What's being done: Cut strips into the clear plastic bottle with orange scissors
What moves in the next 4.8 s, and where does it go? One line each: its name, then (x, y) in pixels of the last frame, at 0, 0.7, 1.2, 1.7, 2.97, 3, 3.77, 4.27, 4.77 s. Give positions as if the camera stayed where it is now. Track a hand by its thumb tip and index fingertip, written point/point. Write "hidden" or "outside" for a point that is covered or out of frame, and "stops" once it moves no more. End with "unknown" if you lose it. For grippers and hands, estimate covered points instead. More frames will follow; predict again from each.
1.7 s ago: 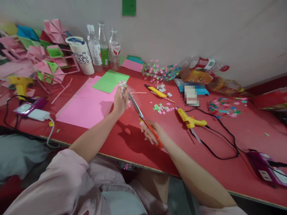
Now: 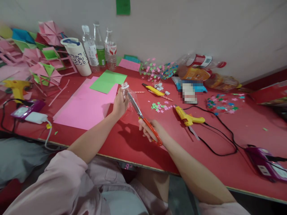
clear plastic bottle top: (128, 97) (128, 98) (128, 97) (128, 97) (129, 98) (129, 98) (129, 98) (128, 95) (139, 103)
orange-handled scissors: (143, 119) (143, 120) (143, 118) (143, 117) (143, 116) (143, 116) (144, 116) (149, 113) (154, 110)
left hand: (128, 95)/(127, 91) (127, 96)/(127, 91) (127, 96)/(127, 89) (127, 93)/(126, 90) (128, 95)/(128, 91) (129, 95)/(129, 91) (128, 95)/(127, 92) (127, 93)/(125, 88) (142, 106)/(139, 95)
right hand: (135, 117)/(141, 129) (134, 118)/(143, 130) (136, 117)/(141, 128) (138, 116)/(141, 130) (138, 114)/(142, 128) (138, 114)/(142, 128) (137, 116)/(144, 129) (141, 112)/(144, 124) unknown

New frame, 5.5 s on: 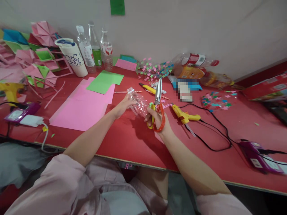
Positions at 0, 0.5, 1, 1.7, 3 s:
clear plastic bottle top: (138, 103) (134, 102) (127, 98) (117, 92) (117, 93)
orange-handled scissors: (157, 106) (152, 107) (141, 119) (140, 120) (139, 121)
right hand: (145, 107)/(148, 115) (142, 108)/(145, 119) (131, 123)/(145, 127) (130, 124)/(142, 130) (130, 124)/(143, 130)

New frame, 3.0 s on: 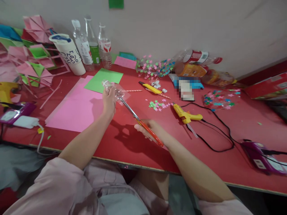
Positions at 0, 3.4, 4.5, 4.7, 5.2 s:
clear plastic bottle top: (116, 92) (119, 93) (125, 96) stops
left hand: (117, 82)/(114, 87) (119, 83)/(117, 83) unknown
right hand: (129, 125)/(143, 131) (131, 121)/(139, 131) stops

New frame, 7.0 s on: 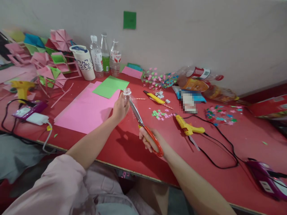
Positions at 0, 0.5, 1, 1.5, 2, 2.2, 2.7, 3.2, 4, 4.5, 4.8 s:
orange-handled scissors: (143, 125) (144, 125) (143, 124) (144, 124) (143, 125) (143, 124) (144, 123) (144, 123) (144, 124) (140, 126) (152, 118)
left hand: (128, 100)/(128, 95) (129, 101)/(130, 97) (129, 102)/(130, 97) (130, 101)/(130, 95) (130, 100)/(129, 97) (130, 100)/(129, 97) (129, 101)/(128, 99) (131, 103)/(130, 102) (130, 105)/(131, 96) (126, 96)/(125, 93) (136, 99)/(132, 97)
right hand: (135, 125)/(141, 137) (139, 124)/(144, 137) (139, 123)/(142, 137) (141, 123)/(144, 138) (137, 124)/(143, 137) (137, 124)/(142, 138) (140, 122)/(145, 136) (140, 121)/(143, 136) (137, 123)/(143, 136) (135, 126)/(139, 139) (141, 119)/(149, 128)

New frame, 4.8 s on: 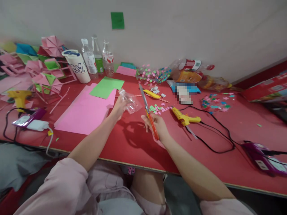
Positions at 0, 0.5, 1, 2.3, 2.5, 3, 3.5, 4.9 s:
clear plastic bottle top: (129, 102) (138, 106) (138, 106) (117, 97) (115, 96) (115, 97) (119, 98) (121, 98)
orange-handled scissors: (148, 113) (159, 108) (157, 110) (146, 122) (145, 123) (143, 123) stops
left hand: (132, 96)/(128, 95) (137, 109)/(139, 101) (136, 106)/(137, 100) (116, 91)/(115, 93) (114, 91)/(114, 93) (115, 90)/(114, 93) (119, 91)/(118, 93) (119, 90)/(118, 92)
right hand: (138, 115)/(146, 123) (146, 111)/(150, 120) (145, 112)/(151, 121) (138, 127)/(152, 130) (137, 128)/(150, 131) (135, 130)/(149, 133) (135, 130)/(149, 134) (135, 127)/(143, 134)

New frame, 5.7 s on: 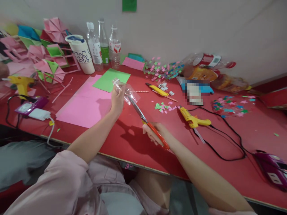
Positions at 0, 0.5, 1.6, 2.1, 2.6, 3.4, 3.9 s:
clear plastic bottle top: (126, 93) (128, 93) (130, 95) (133, 97) stops
left hand: (125, 84)/(124, 86) (126, 86)/(125, 88) (130, 87)/(128, 89) (133, 89)/(130, 91) unknown

